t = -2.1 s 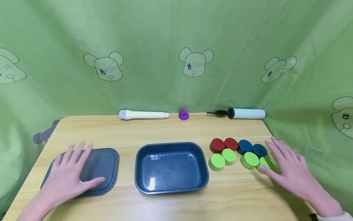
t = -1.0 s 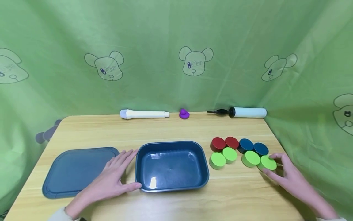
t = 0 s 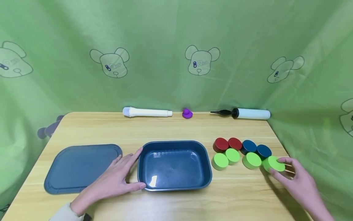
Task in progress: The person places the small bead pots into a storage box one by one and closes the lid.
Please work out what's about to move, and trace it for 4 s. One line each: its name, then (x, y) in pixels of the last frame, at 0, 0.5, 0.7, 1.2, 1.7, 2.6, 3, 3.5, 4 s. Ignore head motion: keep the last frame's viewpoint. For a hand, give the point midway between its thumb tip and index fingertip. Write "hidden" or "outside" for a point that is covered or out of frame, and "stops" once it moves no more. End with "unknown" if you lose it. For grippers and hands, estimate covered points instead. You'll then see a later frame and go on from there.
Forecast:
green round bead pot: (274, 165) (262, 157) (252, 155) (226, 151) (201, 153) (171, 156) (164, 158) (157, 157) (152, 156)
right hand: (280, 164) (270, 156) (260, 153) (235, 152) (210, 153) (180, 155) (173, 159) (167, 161) (165, 160)

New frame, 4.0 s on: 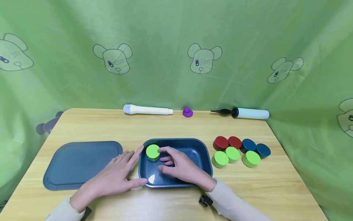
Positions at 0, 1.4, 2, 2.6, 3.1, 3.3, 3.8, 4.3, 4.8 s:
right hand: (167, 158) (221, 139) (244, 142) (258, 151) (260, 156) (260, 157) (255, 159) (255, 159) (255, 155)

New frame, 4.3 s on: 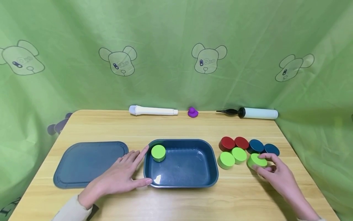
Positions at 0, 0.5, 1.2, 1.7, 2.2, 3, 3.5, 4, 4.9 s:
green round bead pot: (257, 161) (256, 159) (245, 154) (232, 149) (215, 149) (190, 150) (178, 154) stops
right hand: (262, 160) (262, 157) (252, 152) (241, 150) (223, 151) (197, 152) (186, 156) (187, 156) (192, 150)

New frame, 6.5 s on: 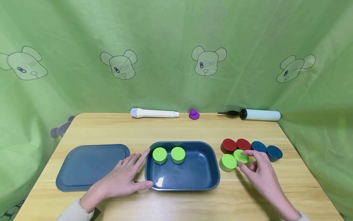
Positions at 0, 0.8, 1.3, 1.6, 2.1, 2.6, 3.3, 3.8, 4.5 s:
green round bead pot: (241, 157) (241, 157) (244, 158) (245, 157) (244, 153) (225, 151) (201, 152) (193, 155) (190, 154)
right hand: (247, 158) (245, 157) (248, 156) (249, 155) (250, 151) (232, 151) (209, 155) (202, 156) (199, 157)

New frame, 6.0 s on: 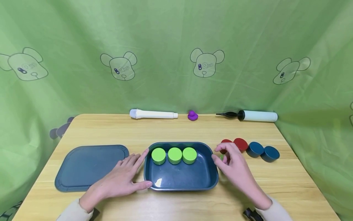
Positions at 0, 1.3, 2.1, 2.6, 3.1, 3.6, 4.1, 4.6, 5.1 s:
green round bead pot: (222, 158) (226, 162) (226, 155) (214, 154) (204, 158) (202, 161) (201, 159) stops
right hand: (221, 153) (233, 164) (233, 155) (222, 154) (212, 159) (210, 162) (211, 163) (210, 160) (214, 159)

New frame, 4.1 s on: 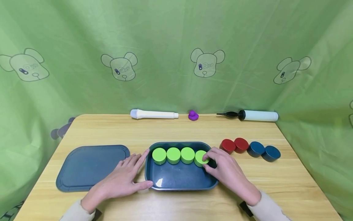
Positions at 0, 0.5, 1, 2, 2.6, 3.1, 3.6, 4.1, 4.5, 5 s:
dark blue round bead pot: (271, 153) (271, 153) (271, 153) (271, 153) (271, 153) (271, 153) (272, 152) (276, 151) (266, 149) (238, 149)
right hand: (212, 163) (211, 160) (215, 158) (250, 156) (274, 151) (274, 152) (276, 152) (280, 150) (270, 148) (243, 149)

